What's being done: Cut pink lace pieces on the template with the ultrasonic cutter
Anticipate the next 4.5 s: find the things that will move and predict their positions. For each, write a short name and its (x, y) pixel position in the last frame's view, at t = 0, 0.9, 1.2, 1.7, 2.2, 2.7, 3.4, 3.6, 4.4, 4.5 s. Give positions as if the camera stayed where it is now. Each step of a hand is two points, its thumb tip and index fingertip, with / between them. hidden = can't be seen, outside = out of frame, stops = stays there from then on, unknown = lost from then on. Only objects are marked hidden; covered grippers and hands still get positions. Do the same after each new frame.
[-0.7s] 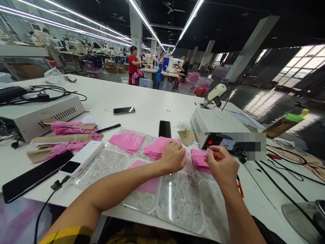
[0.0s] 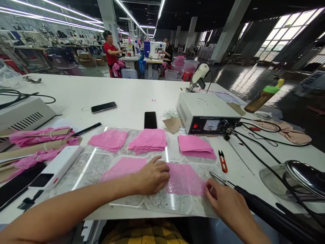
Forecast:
plain pink fabric piece: hidden (196, 144) (196, 144) (193, 144) (186, 175) (185, 180) (188, 177) (188, 177) (182, 189) (182, 189)
left hand: (167, 178)/(167, 180) (189, 146)/(187, 142) (189, 146)/(186, 143) (179, 150)/(181, 155) (169, 178)/(171, 182) (167, 184)/(165, 189) (168, 184)/(168, 188) (169, 193)/(170, 188) (166, 182)/(168, 187) (164, 183)/(166, 189)
right hand: (206, 186)/(208, 191) (204, 164)/(205, 169) (203, 157)/(201, 157) (199, 153)/(196, 151) (201, 188)/(194, 187) (197, 195)/(189, 192) (176, 190)/(174, 192) (176, 189)/(173, 192) (194, 183)/(188, 180) (195, 179)/(189, 176)

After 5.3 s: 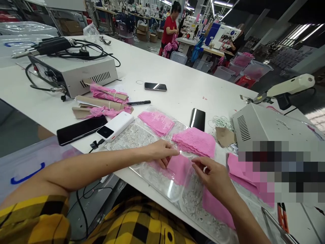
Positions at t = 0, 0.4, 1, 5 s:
plain pink fabric piece: (180, 165) (180, 168) (174, 167) (179, 155)
left hand: (182, 152)/(175, 157) (175, 163)/(183, 156) (166, 156)/(166, 161) (232, 221)/(243, 226)
right hand: (193, 163)/(190, 163) (192, 168)/(192, 167) (193, 171)/(192, 168) unknown

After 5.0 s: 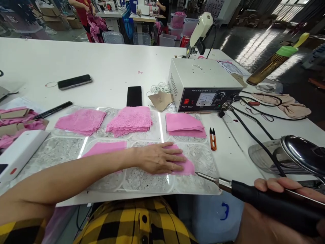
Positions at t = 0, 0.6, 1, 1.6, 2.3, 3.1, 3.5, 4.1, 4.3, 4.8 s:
black handheld ultrasonic cutter: hidden (269, 197) (272, 187) (270, 198) (267, 190) (269, 190) (274, 191) (273, 191) (274, 192) (263, 198)
left hand: (172, 174)/(183, 172) (175, 175)/(187, 171) (226, 182)/(213, 170) (179, 169)/(181, 170) (177, 172)/(187, 177) (176, 171)/(192, 179) (175, 171)/(190, 179) (174, 171)/(190, 180) (175, 171)/(191, 180) (171, 165)/(182, 170)

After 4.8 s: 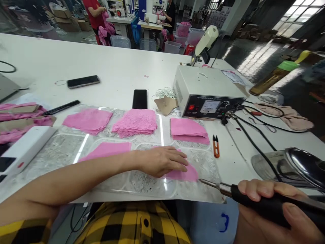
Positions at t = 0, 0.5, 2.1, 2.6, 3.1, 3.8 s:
black handheld ultrasonic cutter: (274, 207) (213, 193) (187, 184) (186, 186) (163, 178) (146, 175)
left hand: (176, 168)/(187, 175) (142, 170)/(158, 174) (143, 169)/(157, 173) (142, 164)/(156, 162) (107, 179)/(121, 171) (106, 181)/(120, 177)
right hand: (288, 206)/(279, 196) (223, 191)/(219, 182) (189, 181)/(189, 174) (194, 181)/(192, 176) (169, 178)/(169, 169) (148, 172)/(149, 163)

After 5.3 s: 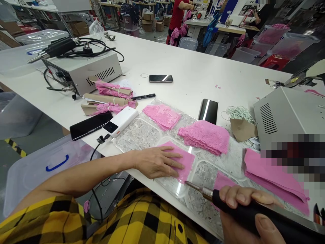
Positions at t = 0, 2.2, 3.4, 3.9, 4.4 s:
left hand: (170, 177)/(178, 181) (180, 167)/(187, 170) (141, 148)/(156, 154) stops

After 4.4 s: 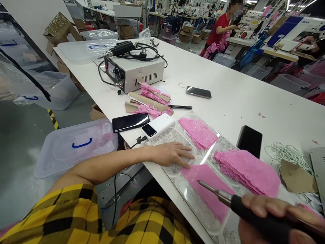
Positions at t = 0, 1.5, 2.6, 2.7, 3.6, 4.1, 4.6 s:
black handheld ultrasonic cutter: hidden (244, 193) (308, 207) (314, 210) (302, 201) outside outside
left hand: (174, 158)/(188, 170) (173, 155)/(184, 166) (182, 163)/(191, 170) (189, 170)/(197, 174) (195, 178)/(201, 175) (193, 176)/(205, 176) (193, 176)/(206, 174)

